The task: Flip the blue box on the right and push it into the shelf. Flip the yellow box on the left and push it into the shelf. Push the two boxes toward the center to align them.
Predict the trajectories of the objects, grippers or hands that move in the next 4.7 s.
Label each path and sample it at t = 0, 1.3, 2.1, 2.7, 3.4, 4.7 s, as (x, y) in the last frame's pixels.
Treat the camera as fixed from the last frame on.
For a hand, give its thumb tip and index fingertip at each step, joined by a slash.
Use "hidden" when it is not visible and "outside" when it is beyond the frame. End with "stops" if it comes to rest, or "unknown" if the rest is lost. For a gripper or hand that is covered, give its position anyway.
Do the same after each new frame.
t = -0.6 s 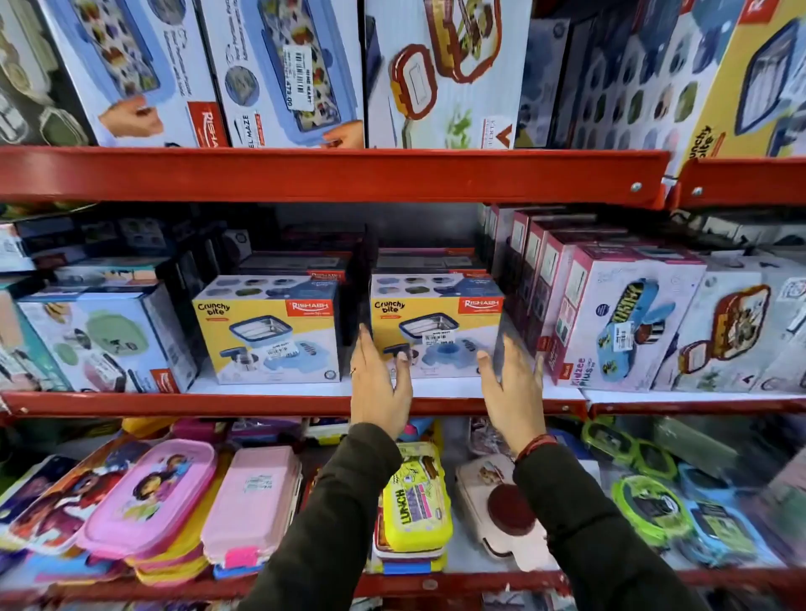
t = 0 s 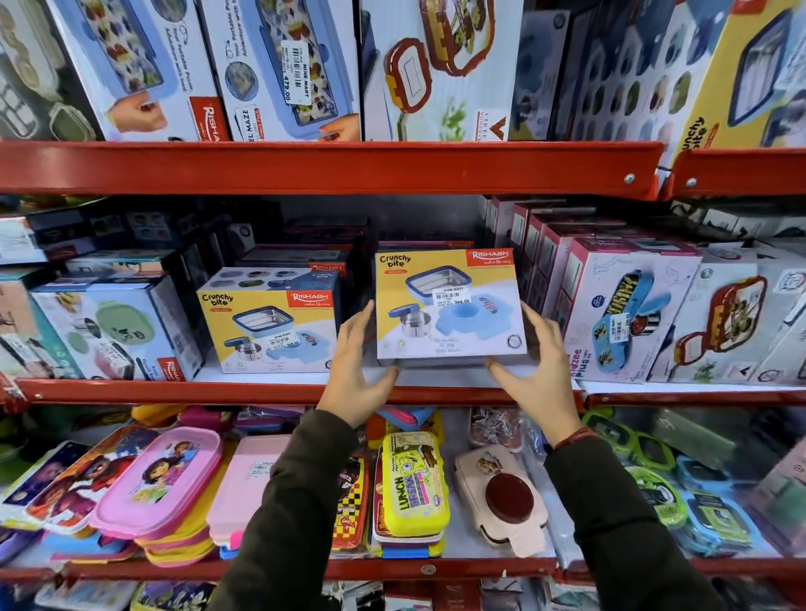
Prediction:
Crunchy Bite lunchbox carton: (448, 306) (430, 317) stops
left hand: (398, 366)/(373, 307) (381, 334)/(363, 304) (255, 337)/(196, 321) (228, 378)/(204, 320) (213, 335)/(189, 292) (172, 319)/(202, 312)
right hand: (490, 361)/(517, 306) (469, 334)/(494, 313) (340, 347)/(352, 328) (317, 369)/(341, 318) (307, 334)/(330, 294) (310, 324)/(315, 311)

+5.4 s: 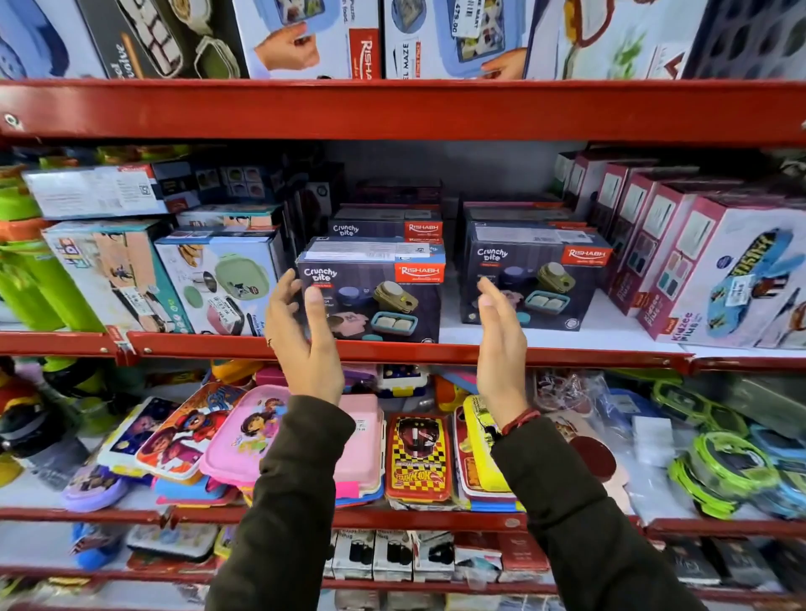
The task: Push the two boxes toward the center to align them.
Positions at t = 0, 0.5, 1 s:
left hand: (308, 293)/(294, 274) (518, 271)/(478, 247) (496, 267)/(471, 261)
right hand: (483, 300)/(479, 279) (609, 279)/(622, 264) (612, 270)/(596, 271)

